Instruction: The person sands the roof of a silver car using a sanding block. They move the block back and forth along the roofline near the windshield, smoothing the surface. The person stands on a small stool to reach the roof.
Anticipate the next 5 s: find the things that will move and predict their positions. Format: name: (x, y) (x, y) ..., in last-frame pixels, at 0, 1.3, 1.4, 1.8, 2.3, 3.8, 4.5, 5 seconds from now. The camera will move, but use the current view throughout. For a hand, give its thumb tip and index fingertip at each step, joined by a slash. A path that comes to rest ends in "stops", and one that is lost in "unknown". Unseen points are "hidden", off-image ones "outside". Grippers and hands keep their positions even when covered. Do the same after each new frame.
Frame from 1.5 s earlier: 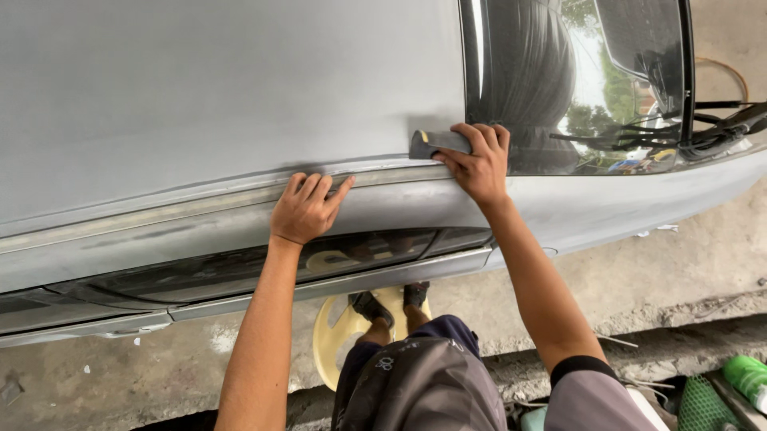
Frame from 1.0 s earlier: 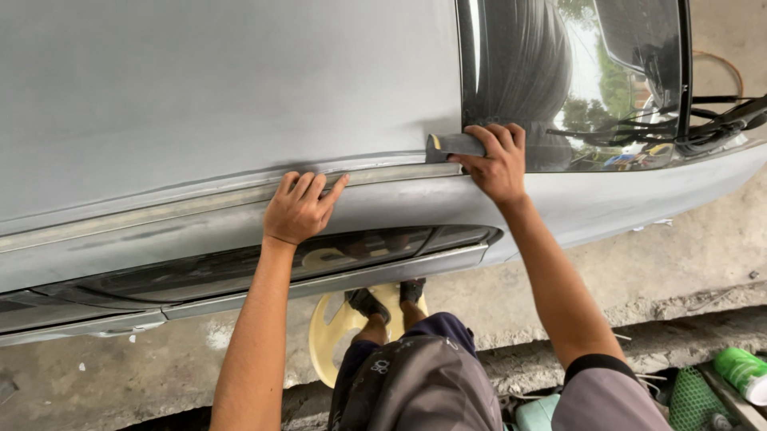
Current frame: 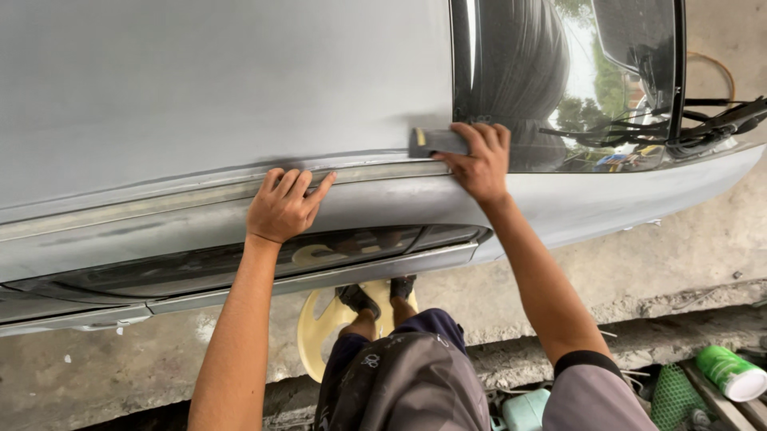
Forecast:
gray sanding block with yellow core: (443, 142) (445, 143) (425, 145) (431, 143) (448, 143) (447, 142) (483, 127) (450, 139)
right hand: (435, 156)/(445, 152) (429, 159)/(436, 152) (427, 162)/(435, 158) (432, 161)/(442, 151) (434, 156)/(441, 151) (437, 157)/(445, 143) (465, 147)/(472, 137) (437, 154)/(443, 131)

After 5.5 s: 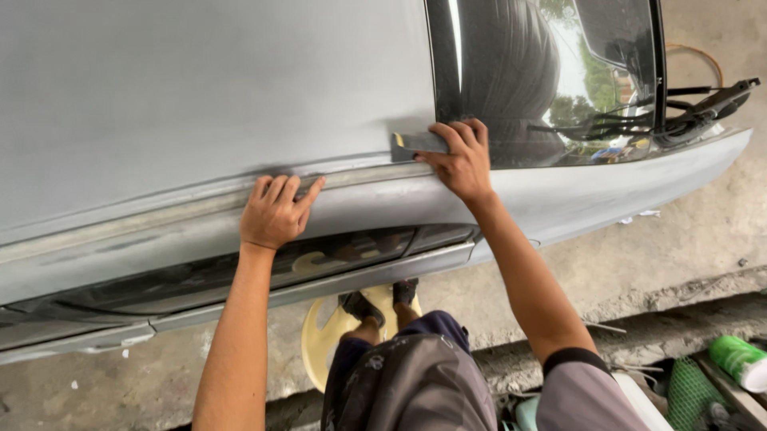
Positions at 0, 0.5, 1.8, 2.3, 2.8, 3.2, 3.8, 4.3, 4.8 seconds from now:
gray sanding block with yellow core: (425, 145) (401, 145) (340, 152) (305, 158) (273, 165) (262, 164) (285, 161) (243, 169) (261, 161)
left hand: (302, 198)/(322, 179) (303, 196)/(320, 175) (312, 199)/(318, 181) (268, 212)/(275, 189) (272, 211)/(276, 191) (271, 211)/(273, 190) (270, 212)/(269, 194) stops
right hand: (418, 159)/(418, 153) (394, 162)/(392, 156) (331, 169)/(335, 162) (298, 175)/(299, 170) (293, 179)/(294, 173) (281, 179)/(284, 174) (270, 178)/(271, 168) (270, 181)/(262, 176) (264, 177)/(258, 170)

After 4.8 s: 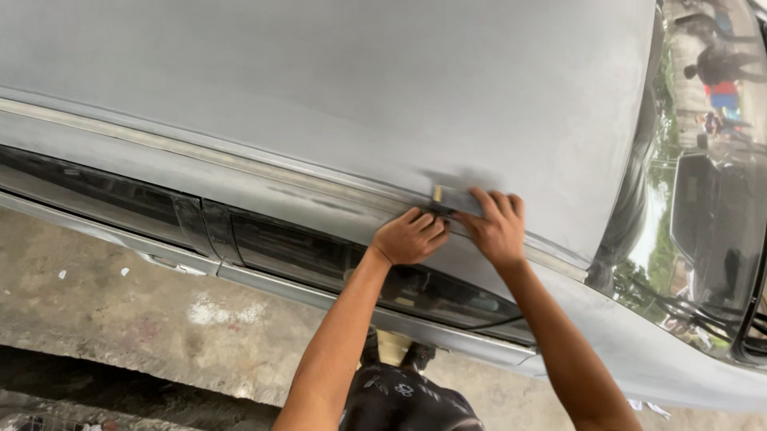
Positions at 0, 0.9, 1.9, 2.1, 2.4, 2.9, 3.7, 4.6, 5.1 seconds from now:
gray sanding block with yellow core: (460, 204) (472, 207) (457, 203) (472, 205) (510, 220) (530, 232) (530, 232) (565, 247) (569, 249)
left hand: (439, 239)/(441, 229) (436, 238)/(437, 225) (428, 236)/(432, 224) (427, 238)/(432, 222) (426, 235)/(432, 220) (419, 233)/(430, 220) stops
right hand: (453, 216)/(453, 209) (456, 215)/(458, 208) (461, 220)/(460, 213) (472, 222)/(471, 217) (492, 229)/(491, 224) (524, 243)/(524, 238) (538, 251)/(535, 244) (556, 259)/(555, 253) (565, 261)/(565, 257)

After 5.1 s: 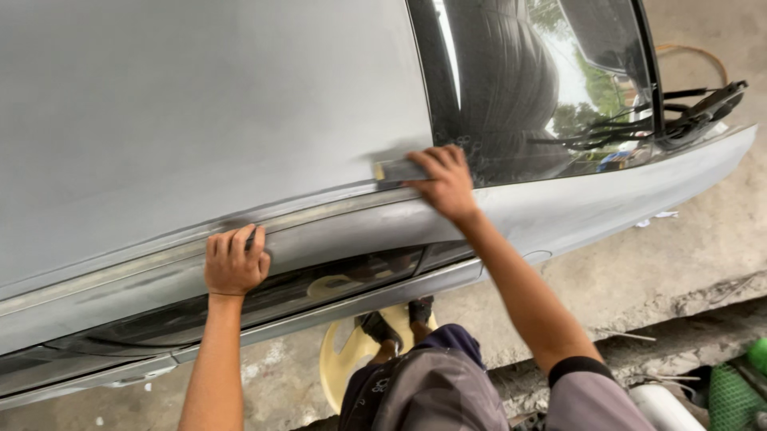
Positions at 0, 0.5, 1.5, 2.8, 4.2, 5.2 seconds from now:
gray sanding block with yellow core: (406, 171) (396, 175) (370, 182) (440, 167) (324, 190) (278, 193)
left hand: (258, 245)/(261, 228) (255, 245)/(259, 228) (258, 248)/(260, 231) (258, 248)/(263, 231) (278, 244)/(270, 228) (281, 240)/(276, 216)
right hand: (410, 184)/(409, 180) (403, 188)/(401, 184) (391, 195)/(391, 191) (425, 182)/(429, 174) (311, 201)/(317, 199) (280, 213)/(272, 194)

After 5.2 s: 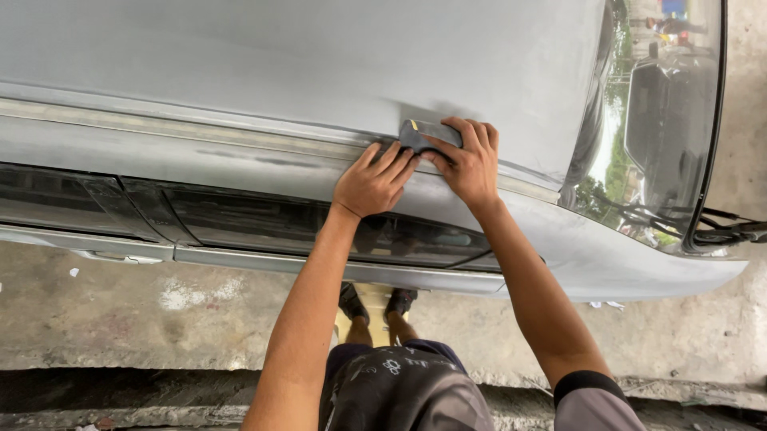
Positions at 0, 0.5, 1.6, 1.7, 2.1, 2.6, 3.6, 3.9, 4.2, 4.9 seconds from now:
gray sanding block with yellow core: (434, 138) (433, 138) (385, 126) (404, 132) (379, 127) (316, 116) (356, 127) (372, 128) stops
left hand: (403, 182)/(414, 158) (397, 180)/(398, 162) (252, 118)/(254, 106) (252, 118)/(256, 102) stops
right hand: (424, 157)/(428, 136) (413, 150)/(410, 127) (376, 144)/(371, 123) (378, 144)/(373, 123) (359, 142)/(352, 120) (333, 140)/(323, 119) (346, 141)/(343, 127) (350, 140)/(349, 126) (362, 143)/(355, 124) (380, 150)/(376, 131)

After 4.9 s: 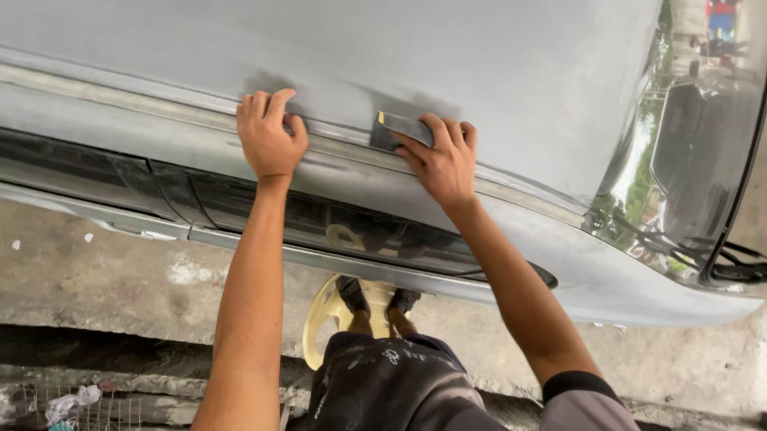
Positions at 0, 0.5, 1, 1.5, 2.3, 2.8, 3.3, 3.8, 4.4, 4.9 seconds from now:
gray sanding block with yellow core: (405, 133) (442, 149) (468, 154) (445, 148) (461, 154) (474, 155) (548, 185) (557, 189) (541, 185) (562, 198)
small dark piece of sandpaper: (288, 123) (281, 123) (275, 122) (270, 120) (267, 115) (265, 112) (255, 116) (252, 113) stops
left hand: (286, 116)/(291, 94) (279, 116)/(284, 95) (274, 117)/(279, 94) (270, 113)/(276, 91) (265, 111)/(275, 91) (261, 111)/(272, 90) (253, 120)/(267, 95) (248, 116)/(264, 86) stops
right hand: (410, 156)/(408, 137) (423, 159)/(422, 139) (445, 163)/(446, 145) (446, 167)/(452, 157) (465, 176)/(471, 167) (478, 178)/(484, 167) (523, 191)/(533, 186) (535, 195)/(545, 189) (534, 202)/(543, 203) (552, 211)/(560, 216)

